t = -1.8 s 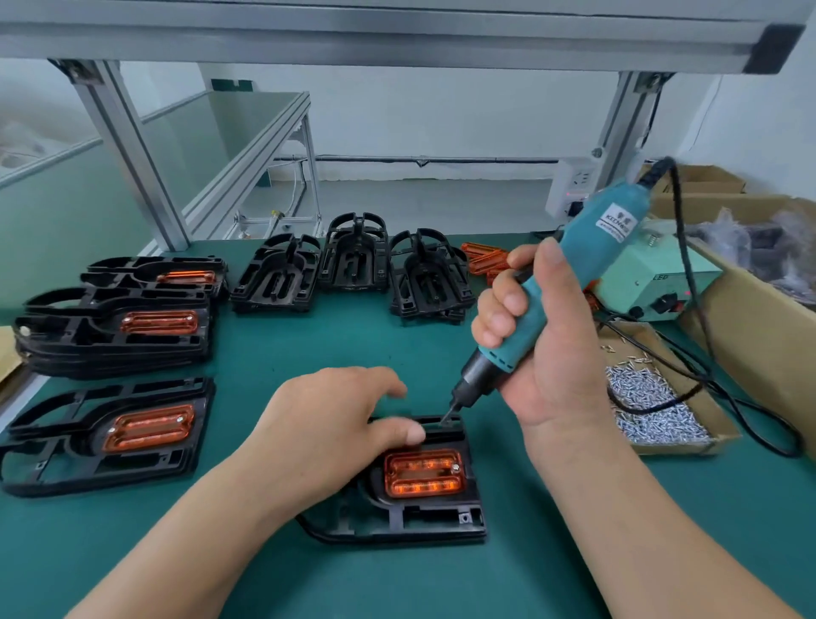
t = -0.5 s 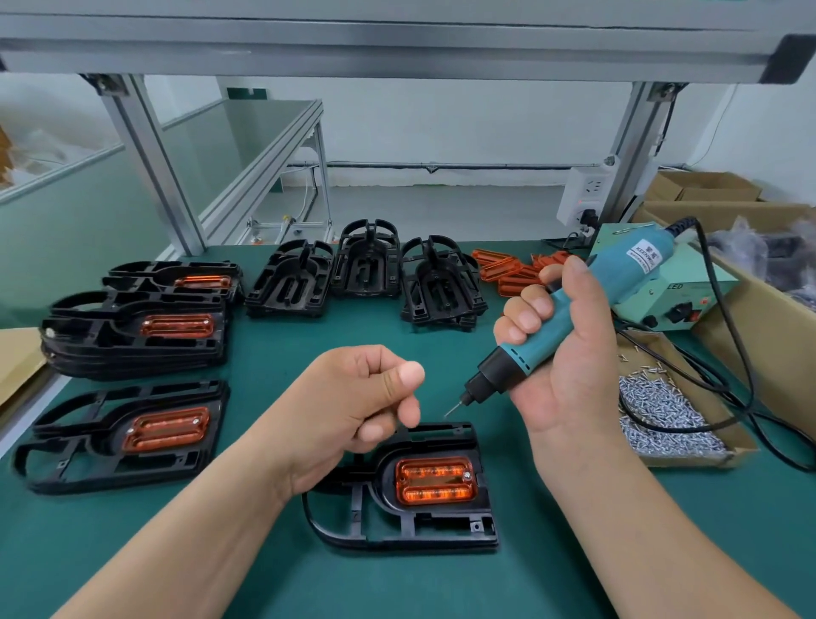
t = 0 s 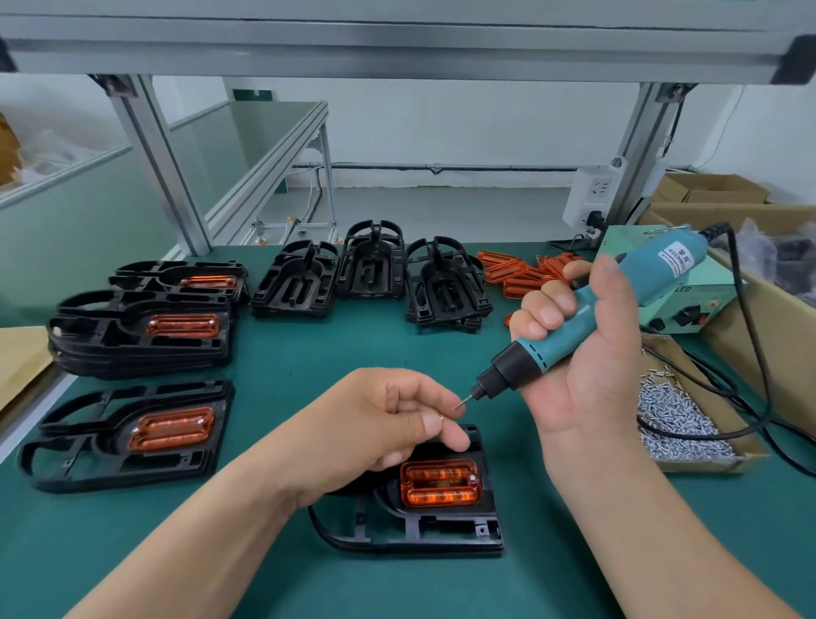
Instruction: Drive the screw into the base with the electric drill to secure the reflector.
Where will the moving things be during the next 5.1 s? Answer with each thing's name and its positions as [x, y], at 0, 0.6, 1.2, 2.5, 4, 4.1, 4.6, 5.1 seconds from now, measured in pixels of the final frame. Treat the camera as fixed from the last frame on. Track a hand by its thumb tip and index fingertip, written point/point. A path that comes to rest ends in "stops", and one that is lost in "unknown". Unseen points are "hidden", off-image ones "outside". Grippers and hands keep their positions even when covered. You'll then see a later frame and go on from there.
teal electric screwdriver: [590, 313] [581, 312] [570, 315] [567, 318] [443, 333] [417, 332] [378, 334] [440, 321]
small silver screw: hidden [445, 421] [446, 414] [446, 401] hidden hidden hidden hidden
left hand: [431, 417]/[456, 407] [431, 419]/[454, 405] [430, 410]/[452, 397] [432, 397]/[452, 375] [404, 433]/[379, 436] [392, 431]/[372, 429] [366, 421]/[378, 424] [398, 423]/[370, 427]
right hand: [588, 258]/[567, 277] [572, 263]/[555, 281] [569, 260]/[547, 286] [567, 266]/[545, 287] [378, 363]/[373, 347] [358, 366]/[356, 356] [321, 368]/[362, 396] [379, 352]/[361, 334]

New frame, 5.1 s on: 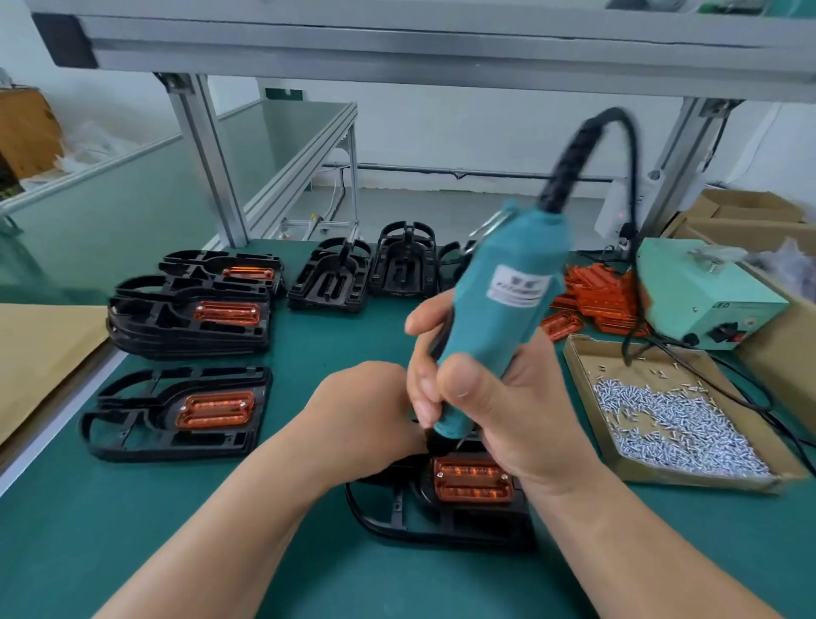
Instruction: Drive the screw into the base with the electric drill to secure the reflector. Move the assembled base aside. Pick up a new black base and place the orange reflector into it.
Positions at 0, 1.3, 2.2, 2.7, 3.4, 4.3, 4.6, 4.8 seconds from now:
teal electric screwdriver: [495, 319] [577, 325] [591, 323] [588, 322] [602, 320] [609, 319] [610, 318] [623, 314]
black base with orange reflector: [440, 491] [188, 386] [166, 408] stops
black plastic base: [451, 267] [451, 267] [451, 267] [494, 282] [456, 376] [464, 443] [462, 445] [445, 476]
left hand: [432, 418]/[404, 421] [202, 336]/[207, 325] [374, 321]/[378, 326] [456, 299]/[434, 306] [429, 383]/[402, 371] [381, 367]/[361, 381] [445, 367]/[431, 374] [433, 377]/[379, 386]
right hand: [439, 345]/[413, 328] [588, 275]/[555, 293] [604, 274]/[572, 288] [602, 272]/[567, 289] [615, 272]/[582, 288] [620, 270]/[590, 286] [623, 270]/[591, 286] [637, 265]/[604, 282]

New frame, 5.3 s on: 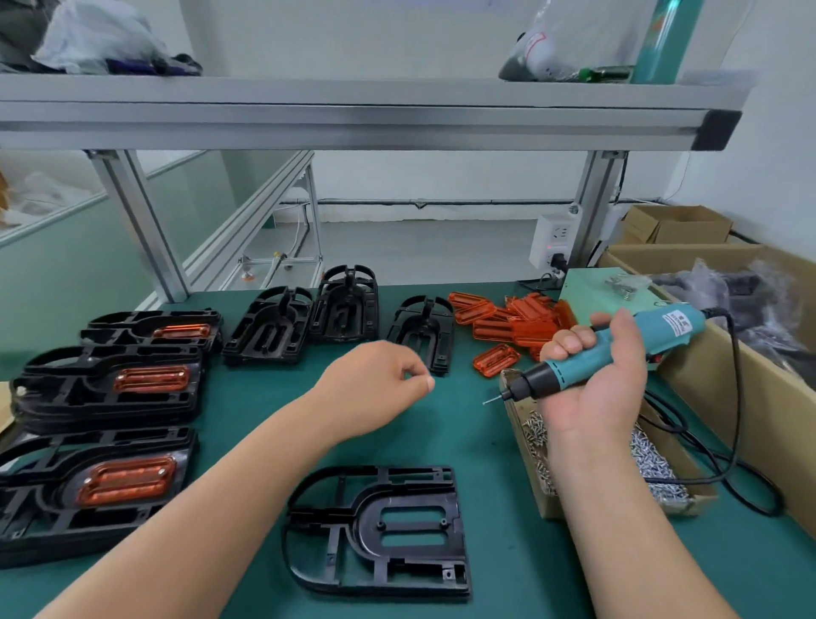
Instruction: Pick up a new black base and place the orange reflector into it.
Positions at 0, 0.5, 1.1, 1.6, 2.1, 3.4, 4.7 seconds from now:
teal electric screwdriver: [604, 352] [611, 355] [601, 350] [583, 349] [574, 349] [562, 350] [563, 351]
orange reflector: [496, 360] [507, 358] [424, 429] [396, 476] [392, 485] [363, 490] [406, 516]
left hand: [428, 377]/[423, 390] [495, 356]/[476, 362] [411, 416]/[409, 424] [390, 452]/[384, 461] [388, 460]/[382, 468] [364, 463]/[392, 451] [406, 486]/[433, 458]
right hand: [609, 309]/[594, 322] [615, 313]/[602, 325] [599, 311]/[588, 321] [574, 311]/[567, 322] [565, 313]/[555, 324] [552, 312]/[544, 324] [553, 313]/[542, 325]

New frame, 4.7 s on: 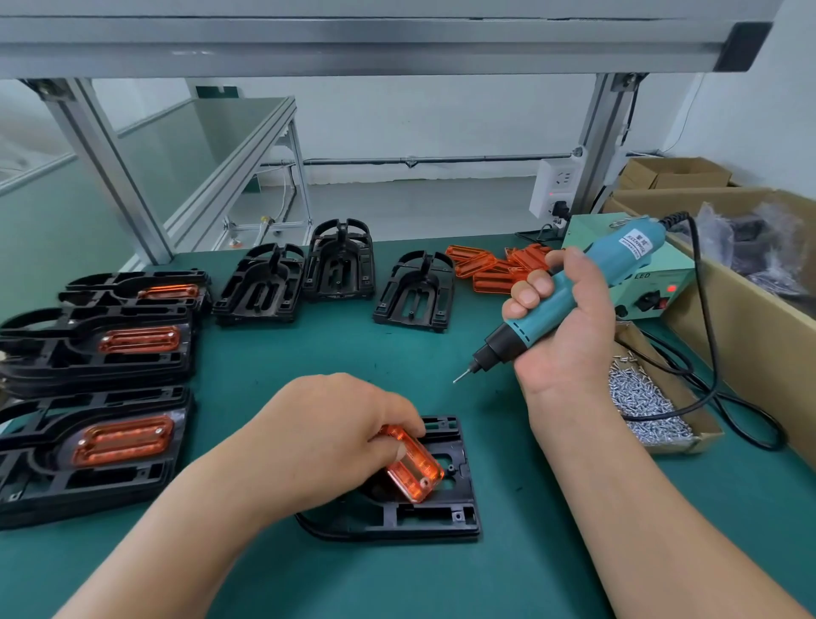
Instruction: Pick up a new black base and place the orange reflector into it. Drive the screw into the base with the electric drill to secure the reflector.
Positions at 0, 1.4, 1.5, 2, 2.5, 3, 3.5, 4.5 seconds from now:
teal electric screwdriver: [569, 294] [561, 297] [561, 296] [563, 296] [562, 294] [565, 292] [561, 293] [535, 301]
left hand: [409, 435]/[436, 406] [426, 451]/[407, 407] [424, 453]/[399, 412] [374, 372]/[401, 342] [410, 387]/[409, 388] [425, 407]/[438, 397] [422, 403]/[437, 388] [434, 405]/[445, 378]
right hand: [559, 254]/[548, 267] [549, 260]/[540, 270] [547, 259]/[538, 269] [551, 257]/[540, 268] [551, 257]/[540, 267] [560, 247]/[546, 259] [553, 252]/[536, 261] [531, 253]/[511, 270]

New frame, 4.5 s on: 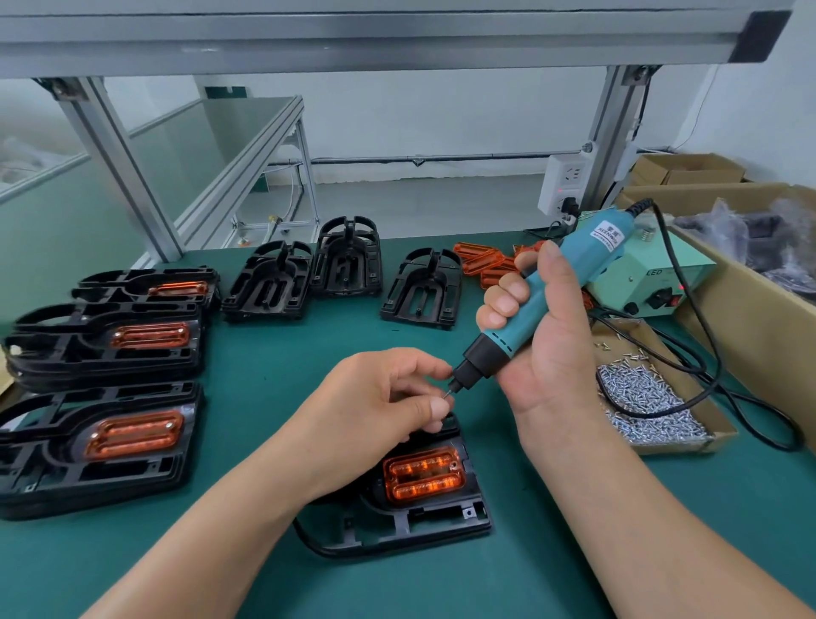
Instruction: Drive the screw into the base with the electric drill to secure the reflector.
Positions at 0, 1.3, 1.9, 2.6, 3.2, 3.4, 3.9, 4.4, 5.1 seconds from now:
teal electric screwdriver: [543, 297] [495, 299] [462, 308] [448, 322] [549, 279] [655, 251] [719, 270] [708, 273] [705, 274]
small silver screw: [446, 394] [454, 456] [451, 463] [457, 470] [461, 475] stops
left hand: [441, 402]/[452, 374] [425, 457]/[403, 418] [427, 458]/[410, 420] [427, 458]/[412, 432] [423, 463]/[408, 429] [437, 463]/[417, 427] [556, 406]/[567, 403] [593, 416]/[576, 399] [580, 391]/[591, 395]
right hand: [539, 249]/[519, 266] [445, 298]/[440, 306] [403, 339]/[406, 339] [387, 365]/[408, 370] [516, 252]/[491, 263] [644, 210]/[617, 224] [730, 221]/[700, 239] [727, 225]/[697, 241] [713, 229]/[691, 244]

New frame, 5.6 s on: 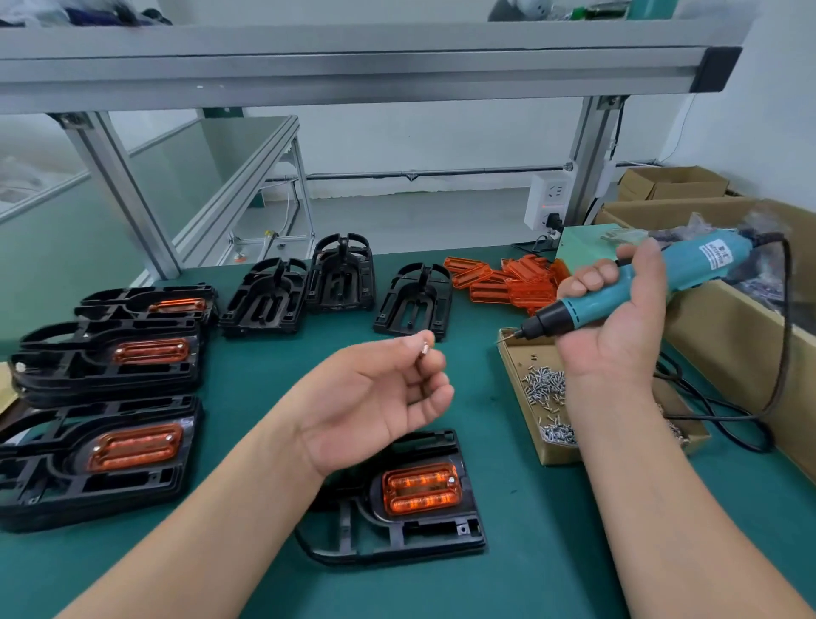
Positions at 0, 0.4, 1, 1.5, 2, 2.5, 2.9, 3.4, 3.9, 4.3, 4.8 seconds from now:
teal electric screwdriver: [635, 285] [582, 285] [559, 292] [555, 294] [554, 293] stops
small silver screw: [425, 347] [405, 380] [400, 385] [418, 397] stops
left hand: [432, 347]/[434, 345] [409, 386]/[411, 385] [402, 384]/[416, 384] [412, 406]/[429, 395] [410, 411]/[419, 401] [412, 412]/[421, 403] [409, 412]/[421, 402] [410, 412]/[419, 399] [414, 412]/[417, 403] [412, 407]/[419, 401] [411, 405]/[420, 400]
right hand: [636, 241]/[619, 259] [582, 243]/[563, 259] [557, 249]/[537, 262] [554, 251]/[533, 264] [552, 250]/[530, 265] [548, 250]/[526, 266] [548, 250]/[528, 267] [540, 253]/[520, 269] [550, 251]/[528, 267] [541, 252]/[522, 268] [540, 254]/[524, 270]

